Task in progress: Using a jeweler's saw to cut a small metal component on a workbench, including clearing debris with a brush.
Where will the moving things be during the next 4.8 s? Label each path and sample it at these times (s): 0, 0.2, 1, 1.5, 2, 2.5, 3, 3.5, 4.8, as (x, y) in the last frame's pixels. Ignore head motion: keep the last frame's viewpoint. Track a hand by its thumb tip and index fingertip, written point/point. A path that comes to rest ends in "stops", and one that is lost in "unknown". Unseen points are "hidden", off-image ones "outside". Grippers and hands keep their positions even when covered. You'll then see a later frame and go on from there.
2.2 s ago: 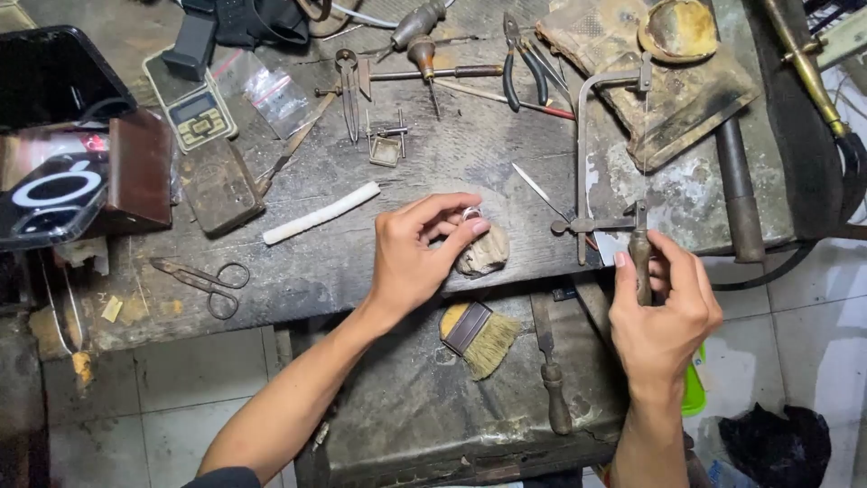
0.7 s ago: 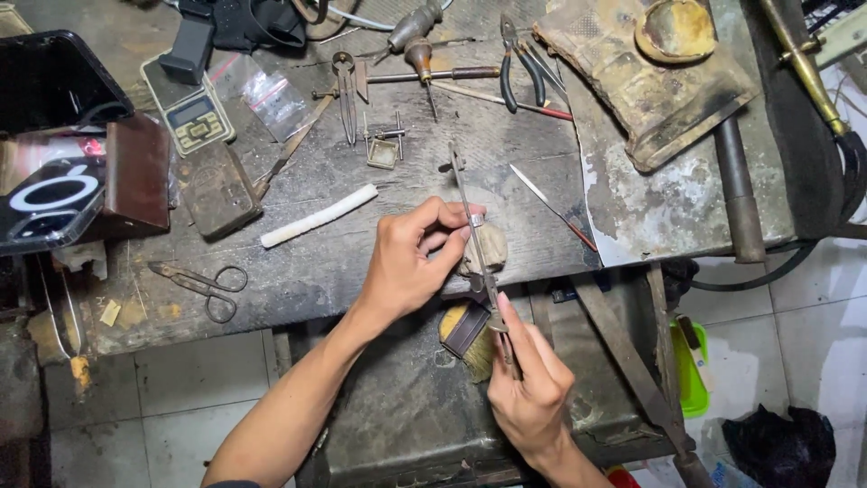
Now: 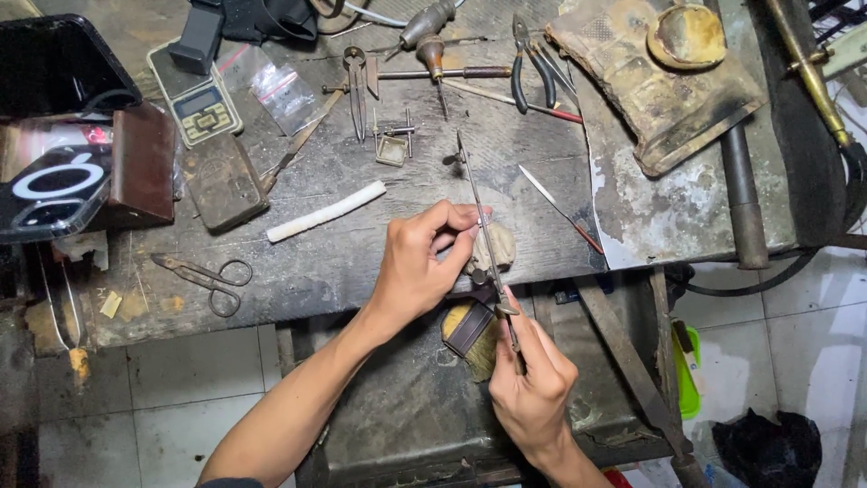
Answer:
jeweler's saw with wooden handle: (489, 251) (489, 250) (502, 278) (500, 277) (500, 266) (501, 250) (501, 251) (509, 264) (510, 277)
right hand: (502, 327)/(506, 298) (501, 330)/(506, 297) (517, 358)/(518, 333) (516, 357)/(516, 328) (509, 347)/(504, 346) (506, 337)/(501, 316) (506, 339)/(511, 310) (512, 355)/(512, 327) (506, 363)/(509, 336)

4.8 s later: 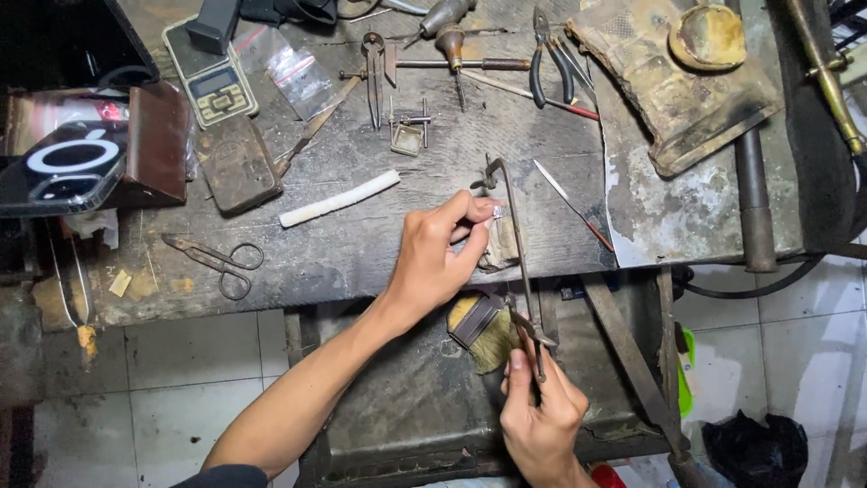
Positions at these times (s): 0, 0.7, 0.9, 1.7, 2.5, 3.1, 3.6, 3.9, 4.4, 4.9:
jeweler's saw with wooden handle: (523, 271) (516, 247) (521, 262) (520, 252) (521, 244) (519, 253) (524, 276) (569, 275) (600, 268) (597, 265)
left hand: (483, 226)/(486, 227) (486, 224)/(486, 228) (486, 225)/(486, 226) (486, 227)/(486, 227) (486, 226)/(486, 225) (485, 226)/(485, 225) (483, 225)/(485, 224) (481, 226)/(484, 227) (493, 228)/(499, 215) (491, 230)/(497, 224)
right hand: (516, 356)/(520, 330) (507, 335)/(509, 307) (515, 344)/(514, 320) (519, 340)/(522, 311) (518, 331)/(520, 304) (510, 338)/(511, 312) (516, 355)/(517, 331) (534, 354)/(549, 336) (556, 339)/(554, 327) (553, 342)/(564, 325)

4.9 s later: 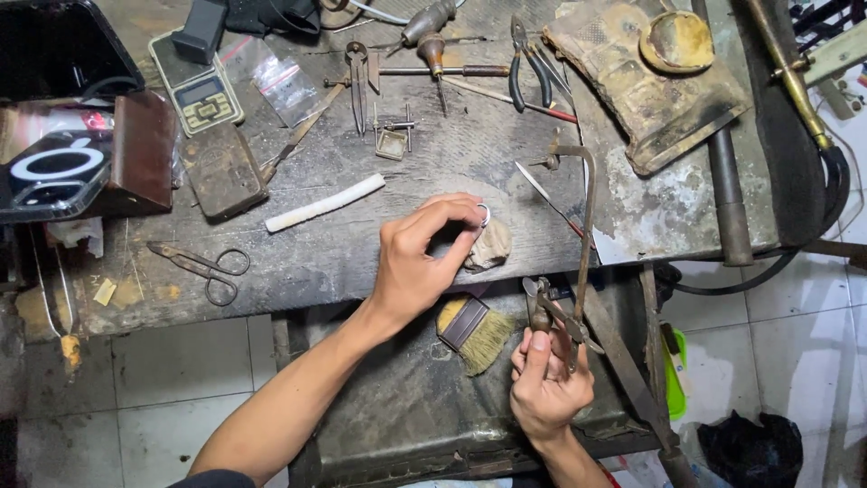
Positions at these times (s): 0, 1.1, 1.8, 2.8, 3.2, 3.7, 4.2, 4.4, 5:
jeweler's saw with wooden handle: (580, 262) (504, 278) (469, 286) (569, 267) (527, 265) (497, 255) (499, 248) (498, 247) (501, 274)
small silver ring: (482, 214) (441, 209) (441, 209) (477, 210) (489, 212) (482, 214) stops
white wax stick: (325, 205) (398, 272) (408, 284) (297, 180) stops
left hand: (474, 228)/(479, 222) (405, 278)/(407, 268) (423, 273)/(428, 284) (481, 221)/(484, 196) (481, 220)/(479, 223) (469, 225)/(471, 223) stops
right hand: (540, 338)/(550, 321) (495, 359)/(518, 329) (485, 362)/(502, 329) (511, 351)/(541, 318) (504, 351)/(515, 339) (502, 336)/(509, 317) (501, 331)/(505, 317) (498, 329)/(505, 311) (494, 351)/(501, 335)

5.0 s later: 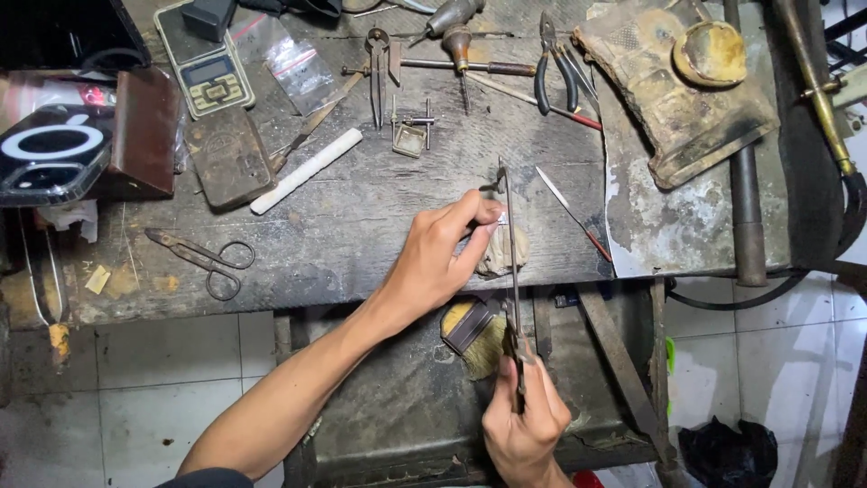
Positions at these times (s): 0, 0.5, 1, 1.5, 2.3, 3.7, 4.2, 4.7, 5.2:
jeweler's saw with wooden handle: (515, 282) (512, 260) (512, 245) (510, 265) (510, 250) (521, 276) (526, 272) (524, 258) (523, 239)
right hand: (505, 361)/(512, 345) (505, 339)/(498, 331) (506, 331)/(514, 300) (507, 346)/(509, 324) (506, 333)/(517, 307) (503, 362)/(509, 339) (510, 359)/(516, 333) (509, 345)/(515, 317) (508, 330)/(517, 299)

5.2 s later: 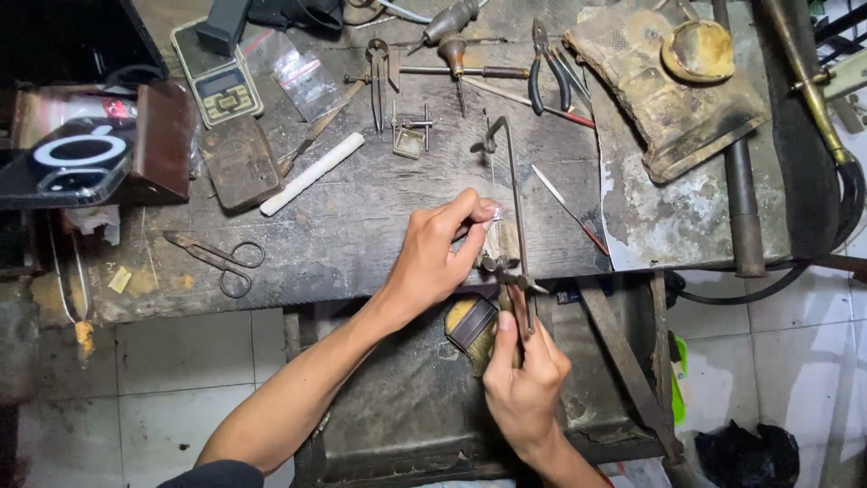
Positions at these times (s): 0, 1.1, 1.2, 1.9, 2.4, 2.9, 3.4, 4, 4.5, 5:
jeweler's saw with wooden handle: (519, 233) (522, 267) (521, 249) (523, 268) (573, 259) (573, 256) (566, 254) (522, 244) (522, 244) (524, 258)
left hand: (480, 223)/(479, 228) (480, 221)/(481, 227) (481, 221)/(479, 227) (481, 220)/(481, 226) (487, 227)/(487, 231) (487, 228)/(489, 221) (487, 225)/(498, 209) (491, 225)/(491, 217) (485, 223)/(484, 221) (483, 220)/(484, 220)
right hand: (506, 321)/(514, 291) (504, 349)/(510, 325) (504, 333)/(501, 321) (503, 353)/(510, 333) (533, 347)/(541, 328) (528, 345)/(547, 318) (516, 353)/(542, 318) (513, 332)/(522, 307) (511, 331)/(519, 306) (512, 350)/(524, 321)

